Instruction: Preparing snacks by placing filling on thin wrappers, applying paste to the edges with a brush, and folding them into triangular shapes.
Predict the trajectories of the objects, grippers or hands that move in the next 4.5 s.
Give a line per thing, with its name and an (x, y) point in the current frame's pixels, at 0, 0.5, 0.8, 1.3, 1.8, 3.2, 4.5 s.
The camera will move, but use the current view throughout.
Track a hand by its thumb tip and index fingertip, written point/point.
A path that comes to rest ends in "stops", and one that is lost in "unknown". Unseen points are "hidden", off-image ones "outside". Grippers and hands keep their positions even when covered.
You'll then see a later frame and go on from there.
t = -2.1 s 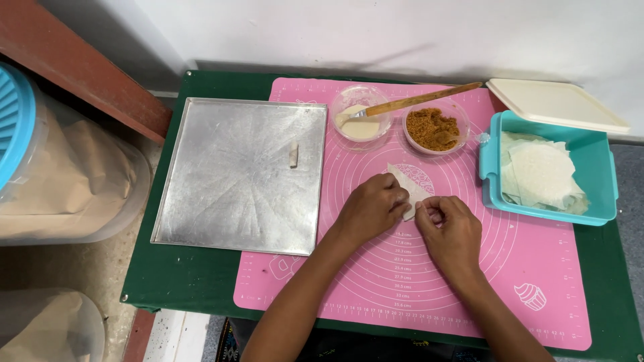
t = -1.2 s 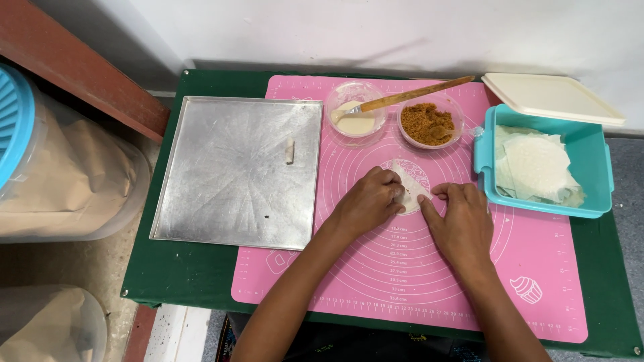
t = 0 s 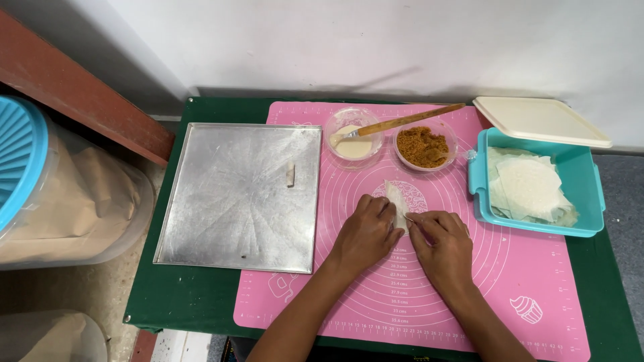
left hand: (398, 232)/(394, 209) (396, 232)/(387, 211) (392, 234)/(385, 210) (390, 235)/(388, 216) (394, 238)/(398, 227) (391, 226)/(384, 229) (387, 219)/(384, 218)
right hand: (410, 224)/(408, 217) (404, 226)/(400, 219) (402, 229)/(396, 220) (400, 230)/(395, 223) (408, 228)/(400, 222) (404, 226)/(410, 228) (404, 221)/(409, 221)

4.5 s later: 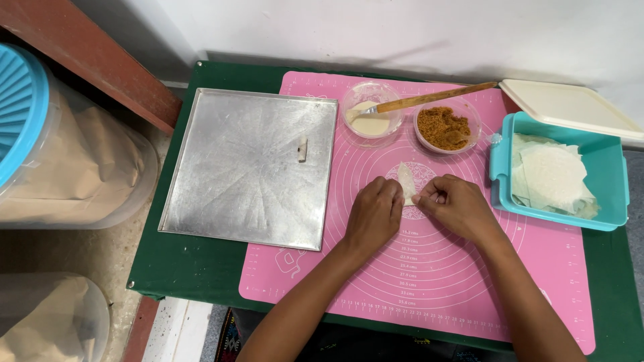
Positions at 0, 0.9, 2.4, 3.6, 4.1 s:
left hand: (401, 201)/(399, 199) (400, 199)/(404, 197) (402, 187)/(397, 188) (406, 188)/(401, 186) (403, 190)/(406, 183)
right hand: (419, 203)/(425, 204) (417, 199)/(417, 194) (415, 190)/(419, 187) (413, 190)/(412, 181) (414, 186)/(417, 183)

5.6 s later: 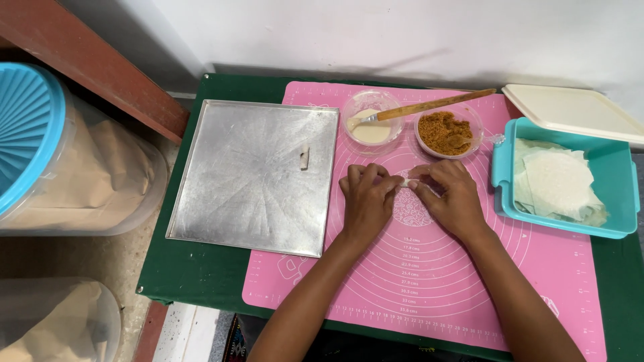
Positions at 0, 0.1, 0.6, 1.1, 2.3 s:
thin white pastry wrapper: (408, 181) (405, 181) (405, 176) (402, 173) (341, 146)
left hand: (396, 190)/(400, 186) (394, 188)/(399, 185) (389, 186)/(399, 172) (385, 191)/(398, 177) (337, 174)/(336, 151)
right hand: (410, 185)/(410, 175) (412, 186)/(411, 178) (413, 179)/(411, 174) (409, 178)/(409, 170) (340, 159)/(344, 147)

